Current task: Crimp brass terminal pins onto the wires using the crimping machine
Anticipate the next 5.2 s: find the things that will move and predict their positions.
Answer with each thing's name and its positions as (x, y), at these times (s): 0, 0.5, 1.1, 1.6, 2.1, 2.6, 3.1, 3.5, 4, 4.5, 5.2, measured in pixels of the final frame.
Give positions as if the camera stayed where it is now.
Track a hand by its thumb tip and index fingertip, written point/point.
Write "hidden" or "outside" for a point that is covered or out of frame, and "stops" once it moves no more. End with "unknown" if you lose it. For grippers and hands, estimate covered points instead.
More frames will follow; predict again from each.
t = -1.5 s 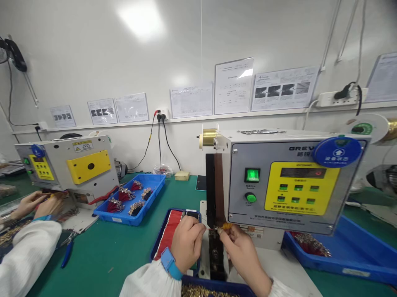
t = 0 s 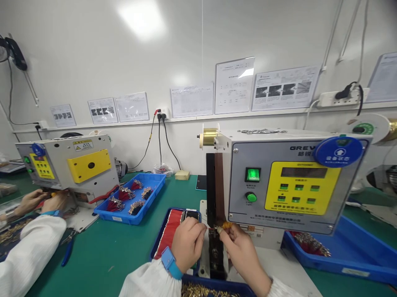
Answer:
yellow-handled tool: (227, 225) (227, 225) (227, 225) (227, 225) (224, 243) (220, 266) (215, 291) (213, 289) (213, 282) (217, 277) (228, 226)
short wires with brass terminal: (211, 229) (211, 229) (211, 228) (213, 228) (233, 242) hidden hidden hidden hidden hidden hidden
right hand: (219, 226)/(223, 236) (219, 226)/(223, 235) (219, 226)/(223, 236) (219, 226)/(224, 237) (234, 230)/(238, 239) (247, 241)/(244, 244) outside outside outside outside/(225, 293) (220, 232)/(225, 242)

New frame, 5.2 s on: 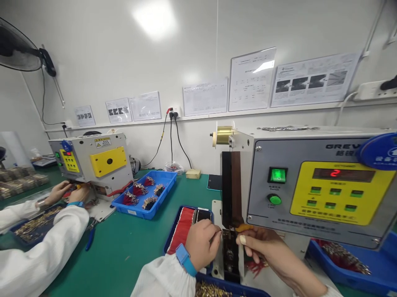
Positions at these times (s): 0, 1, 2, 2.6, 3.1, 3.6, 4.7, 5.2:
short insulated wires: hidden hidden hidden hidden (207, 234) (206, 234) (220, 226) (221, 227)
left hand: (218, 231)/(221, 235) (180, 220)/(185, 222) (181, 221)/(185, 223) (188, 219)/(193, 222) (198, 233)/(203, 239) (198, 229)/(202, 230) (214, 225)/(220, 229) (213, 225)/(220, 229)
right hand: (236, 233)/(241, 245) (233, 229)/(237, 241) (234, 228)/(237, 241) (233, 229)/(237, 241) (233, 229)/(237, 240) (234, 228)/(238, 239) stops

